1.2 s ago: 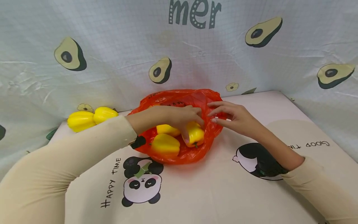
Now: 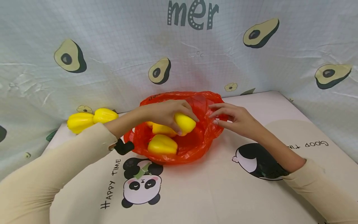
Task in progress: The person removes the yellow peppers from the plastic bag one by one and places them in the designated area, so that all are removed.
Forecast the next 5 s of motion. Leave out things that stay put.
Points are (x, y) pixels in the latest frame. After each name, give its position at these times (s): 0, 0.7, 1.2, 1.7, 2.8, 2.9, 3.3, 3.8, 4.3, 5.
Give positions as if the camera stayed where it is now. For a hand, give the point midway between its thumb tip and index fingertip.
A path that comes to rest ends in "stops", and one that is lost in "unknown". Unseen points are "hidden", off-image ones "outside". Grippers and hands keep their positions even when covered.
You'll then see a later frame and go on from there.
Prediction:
yellow bell pepper: (184, 123) (161, 112) (150, 113) (147, 115) (136, 117) (132, 117) (112, 118) (98, 117) (96, 119) (100, 120)
left hand: (187, 129) (168, 118) (159, 119) (156, 120) (145, 122) (141, 122) (120, 121) (103, 117) (99, 120) (101, 121)

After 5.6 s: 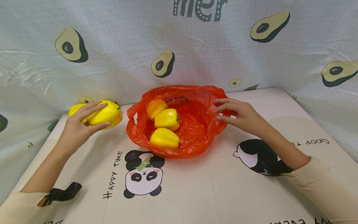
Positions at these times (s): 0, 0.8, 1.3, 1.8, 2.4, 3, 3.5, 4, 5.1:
yellow bell pepper: (104, 114) (105, 114) (107, 113) (113, 111) (119, 110) (117, 108) (114, 112) (114, 115) (119, 112)
left hand: (105, 114) (108, 111) (110, 111) (115, 108) (122, 107) (118, 104) (116, 110) (117, 112) (122, 110)

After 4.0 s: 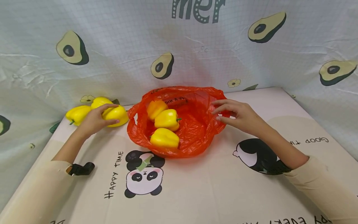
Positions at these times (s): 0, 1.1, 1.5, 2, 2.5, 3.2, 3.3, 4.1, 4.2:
left hand: (117, 113) (122, 111) (121, 111) (120, 113) (123, 109) (127, 99) (129, 97) (157, 92) (161, 94)

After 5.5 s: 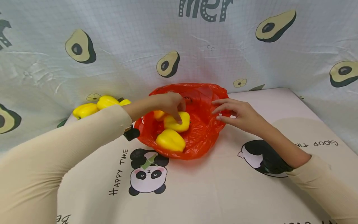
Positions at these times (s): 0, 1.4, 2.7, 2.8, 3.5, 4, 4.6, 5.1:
yellow bell pepper: (177, 121) (183, 117) (162, 110) (154, 113) (115, 121) (94, 117) (78, 125) (77, 127)
left hand: (181, 118) (190, 116) (165, 109) (157, 111) (117, 121) (95, 120) (78, 121) (76, 123)
right hand: (213, 117) (213, 118) (216, 116) (217, 116) (219, 117) stops

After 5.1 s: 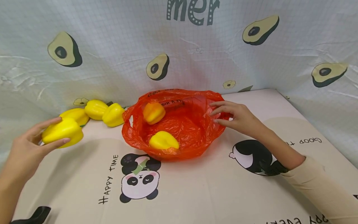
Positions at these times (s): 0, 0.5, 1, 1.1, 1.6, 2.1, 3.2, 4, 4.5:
yellow bell pepper: (63, 133) (61, 135) (59, 136) (59, 136) (60, 135) (55, 135) (56, 137) (60, 139) (61, 143)
left hand: (63, 128) (63, 130) (61, 131) (61, 131) (61, 130) (56, 129) (58, 134) (57, 133) (59, 140)

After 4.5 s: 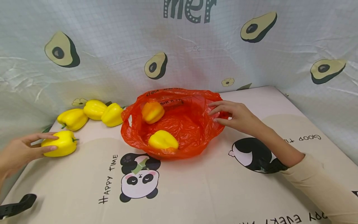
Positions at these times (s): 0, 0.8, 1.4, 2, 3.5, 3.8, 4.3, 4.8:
yellow bell pepper: (59, 144) (62, 136) (58, 136) stops
yellow bell pepper: (163, 141) (163, 141) (163, 141) (163, 141) (163, 141) (164, 144) (164, 144) (175, 126)
left hand: (59, 141) (61, 133) (65, 122) (131, 110) (173, 136) (170, 143) (171, 145) (179, 127)

